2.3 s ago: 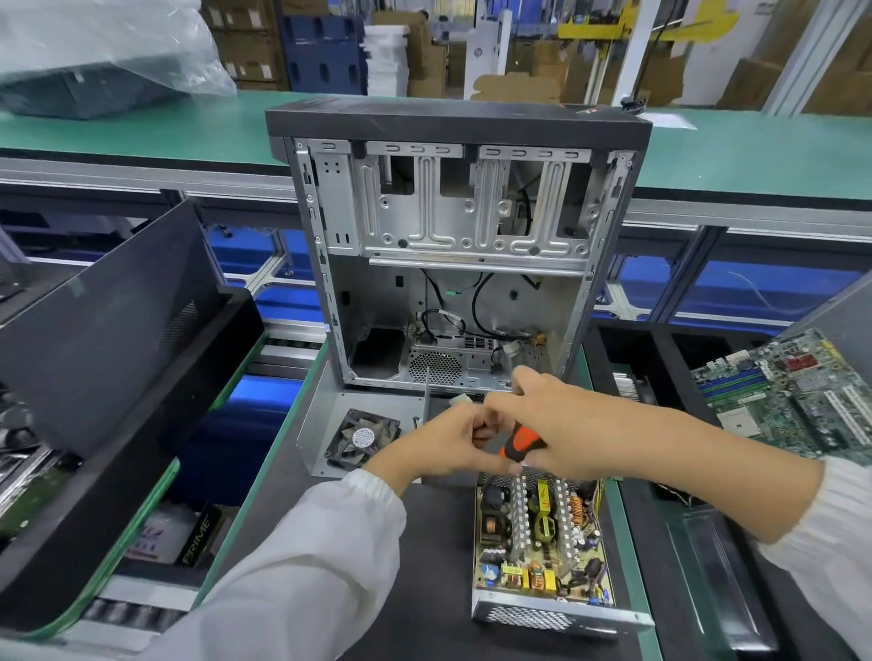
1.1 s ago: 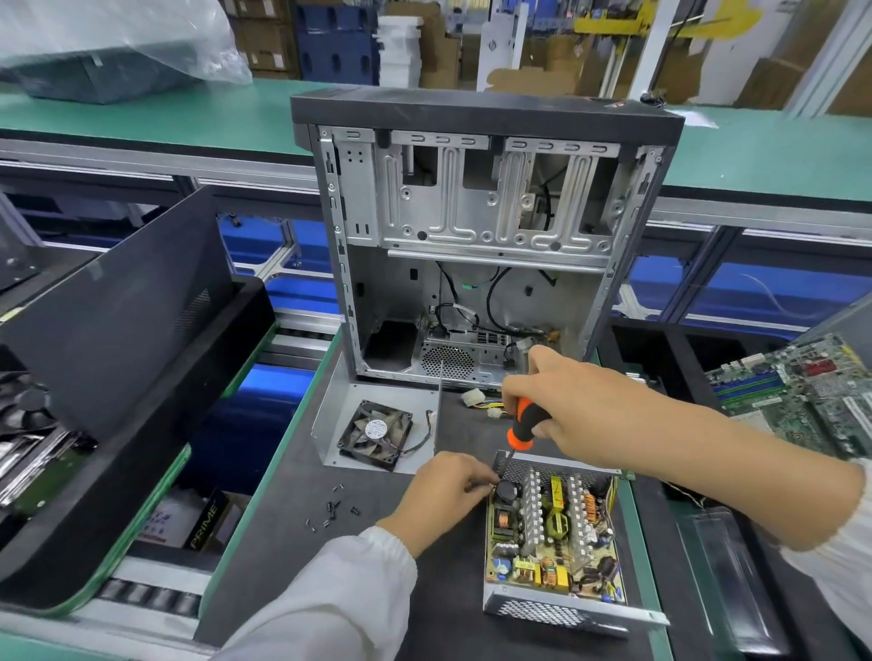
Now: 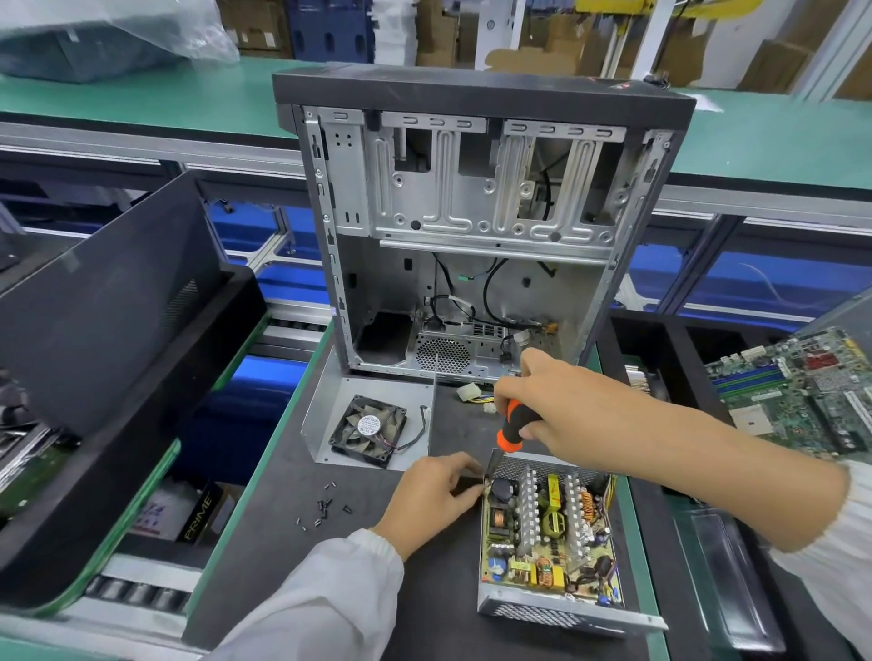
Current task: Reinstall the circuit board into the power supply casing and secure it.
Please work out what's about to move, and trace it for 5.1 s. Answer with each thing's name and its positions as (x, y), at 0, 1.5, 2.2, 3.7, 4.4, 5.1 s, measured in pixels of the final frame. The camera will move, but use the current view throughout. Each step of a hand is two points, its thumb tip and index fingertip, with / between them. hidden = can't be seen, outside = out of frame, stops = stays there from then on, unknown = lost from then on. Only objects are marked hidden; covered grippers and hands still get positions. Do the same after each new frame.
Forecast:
left hand: (484, 479)/(481, 465) (482, 477)/(483, 468) (526, 452)/(503, 431) (530, 458)/(511, 432) (471, 457)/(478, 451) (482, 475)/(495, 468)
right hand: (522, 424)/(503, 410) (509, 436)/(500, 416) (493, 415)/(501, 394) (475, 425)/(521, 399) (528, 428)/(499, 430) (533, 425)/(508, 426)

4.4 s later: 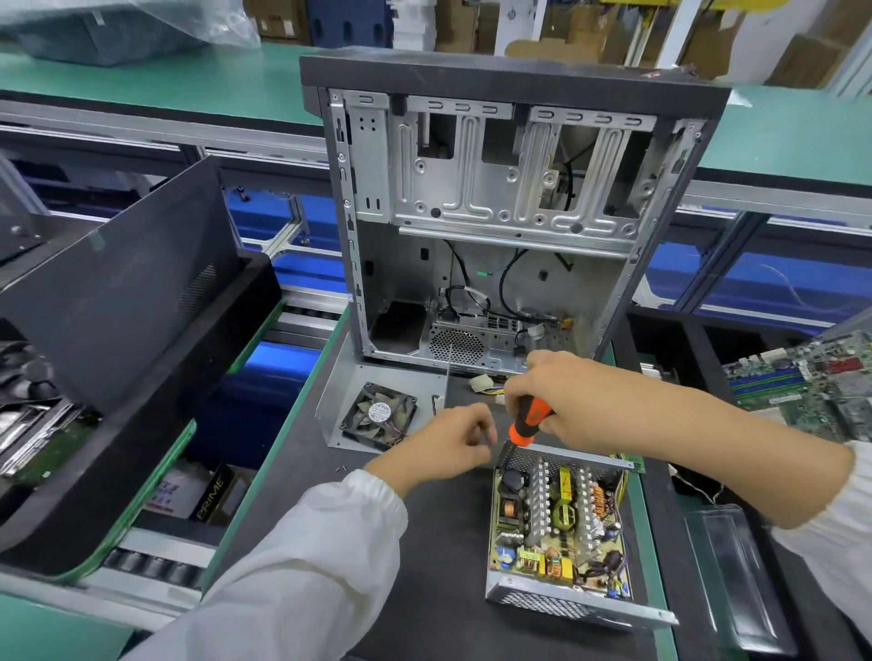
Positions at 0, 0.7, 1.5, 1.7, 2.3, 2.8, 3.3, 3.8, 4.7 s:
left hand: (484, 448)/(491, 441) (493, 466)/(507, 460) (483, 473)/(486, 469) (492, 465)/(487, 462) (492, 472)/(496, 460) (495, 473)/(497, 462) (495, 473)/(495, 463) (484, 465)/(495, 454) (556, 459)/(548, 426)
right hand: (544, 420)/(514, 421) (549, 417)/(523, 416) (540, 415)/(519, 408) (531, 415)/(515, 409) (527, 416)/(514, 413) (527, 416)/(511, 411) (526, 421)/(513, 415) (486, 388)/(531, 381) (517, 415)/(535, 405)

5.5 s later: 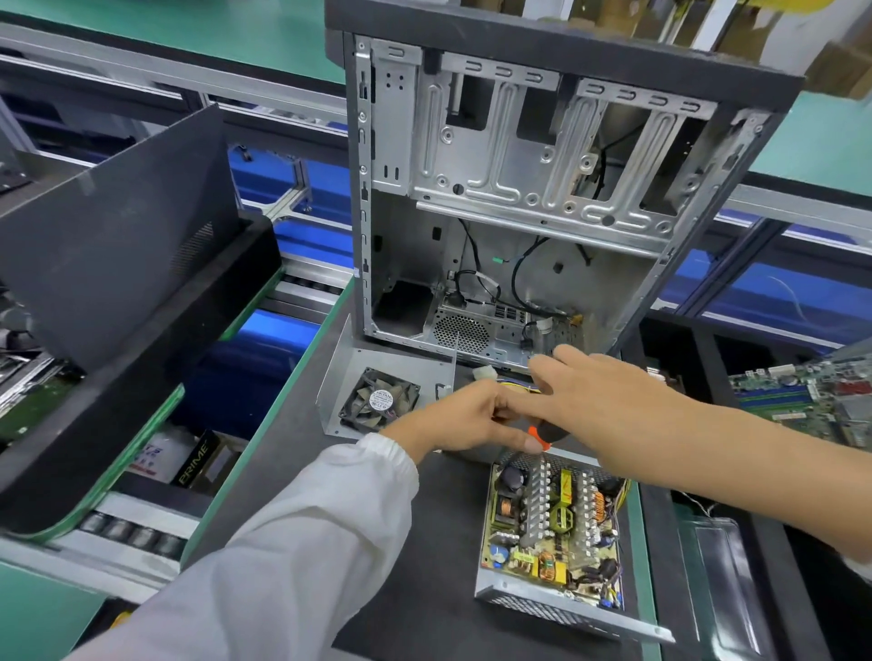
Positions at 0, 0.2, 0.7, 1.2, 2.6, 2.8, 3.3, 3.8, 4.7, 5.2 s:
left hand: (536, 446)/(552, 428) (547, 465)/(547, 432) (544, 457)/(531, 425) (546, 457)/(563, 431) (489, 448)/(498, 451) (480, 456)/(493, 455) (476, 460)/(489, 458) (450, 509)/(471, 498) (491, 471)/(496, 459) (490, 474)/(495, 460)
right hand: (569, 435)/(506, 396) (513, 417)/(579, 413) (515, 420)/(580, 411) (513, 399)/(572, 407) (549, 416)/(549, 407) (551, 414)/(552, 406) (552, 414)/(555, 403) (552, 424)/(562, 411) (542, 439)/(547, 424) (539, 442)/(543, 429)

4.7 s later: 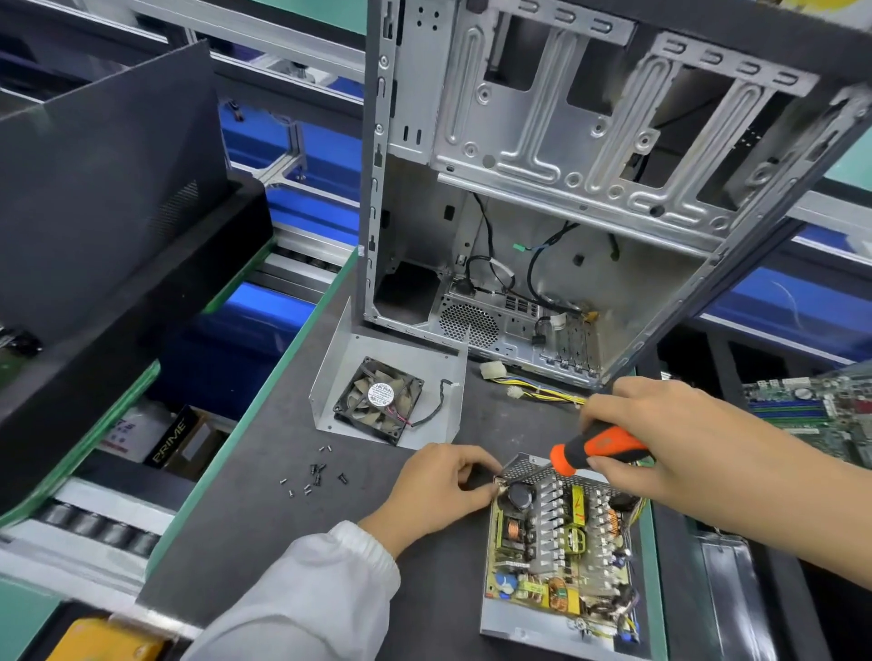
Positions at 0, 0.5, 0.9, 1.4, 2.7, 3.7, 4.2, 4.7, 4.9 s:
orange and black screwdriver: (570, 457) (566, 459) (562, 454) (565, 465) (558, 457) (561, 460) (562, 461) (578, 437) (560, 461)
left hand: (499, 479)/(505, 466) (498, 483)/(503, 467) (502, 483)/(504, 467) (501, 485)/(504, 468) (500, 488)/(494, 475) (536, 481)/(547, 443) (566, 475)/(569, 444) (564, 487)/(528, 454) (559, 486)/(548, 468)
right hand: (574, 459)/(579, 442) (571, 463)/(575, 447) (568, 455)/(580, 443) (551, 439)/(616, 455) (544, 446)/(572, 427) (564, 449)/(580, 458) (557, 452)/(599, 473) (546, 460)/(598, 457) (567, 464)/(600, 471)

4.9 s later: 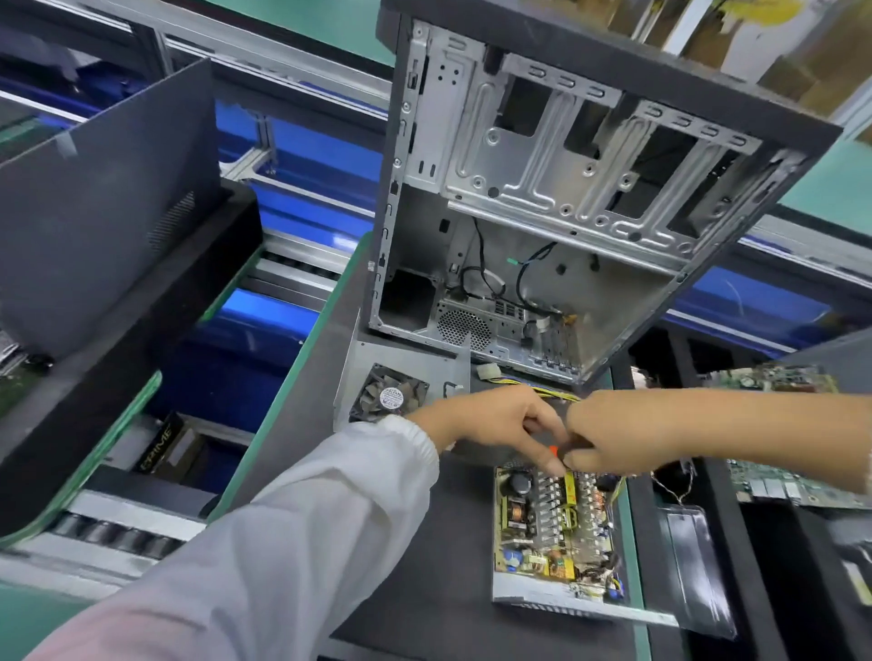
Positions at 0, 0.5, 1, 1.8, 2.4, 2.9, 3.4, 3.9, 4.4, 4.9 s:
orange and black screwdriver: (559, 451) (566, 454) (560, 448) (564, 463) hidden hidden hidden (553, 450) (574, 440) (581, 440)
left hand: (558, 472)/(548, 458) (564, 479)/(551, 462) (562, 478)/(539, 447) (552, 461)/(563, 461) (532, 457)/(528, 440) (547, 469)/(536, 453) (546, 460)/(549, 453) (541, 475)/(564, 436) (516, 427)/(518, 427) (478, 459)/(489, 465)
right hand: (565, 454)/(592, 458) (564, 453)/(614, 462) (557, 435)/(607, 450) (594, 450)/(553, 422) (581, 443)/(547, 439) (600, 435)/(557, 421) (599, 451)/(543, 429) (596, 448)/(549, 419) (635, 433)/(581, 414) (645, 438)/(602, 421)

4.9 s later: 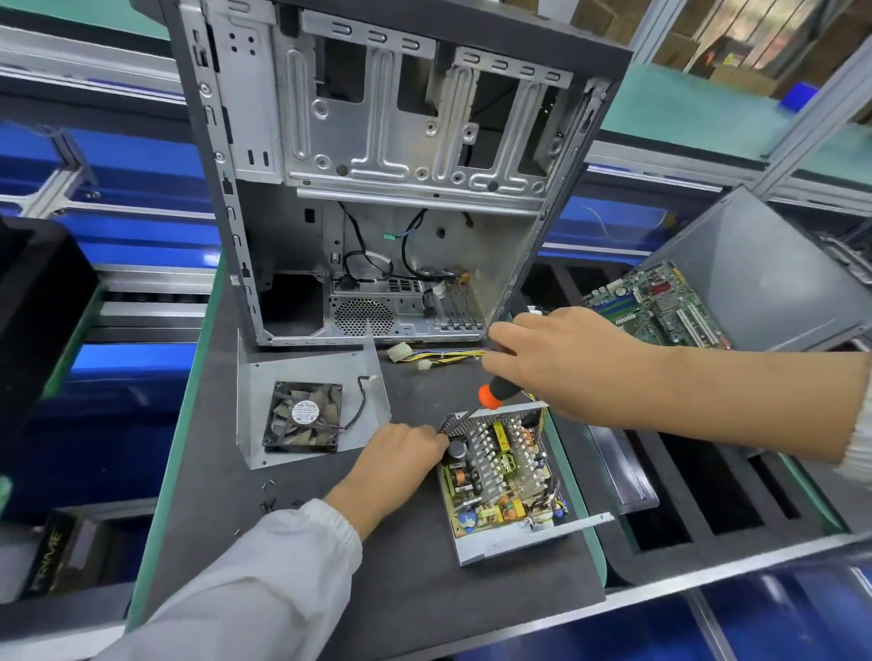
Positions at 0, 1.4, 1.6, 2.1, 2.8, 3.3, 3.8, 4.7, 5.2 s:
orange and black screwdriver: (495, 393) (550, 400) (610, 390) (633, 398) (635, 389) (635, 395) (640, 401) stops
power supply wire bundle with white connectors: (466, 354) (466, 354) (466, 354) (466, 354) (496, 352) (534, 363) (487, 359) stops
left hand: (412, 441)/(424, 442) (387, 485)/(413, 470) (426, 469)/(425, 468) (532, 353)/(496, 391) (565, 398)/(529, 407) (589, 394)/(561, 411) (557, 387)/(546, 403) (562, 391)/(547, 408) (566, 391)/(545, 410)
right hand: (547, 373)/(508, 369) (564, 405)/(563, 382) (627, 393)/(633, 380) (625, 404)/(641, 388) (624, 390)/(643, 369) (624, 399)/(644, 379) (626, 404)/(650, 384) (618, 406)/(640, 385) (621, 406)/(642, 385)

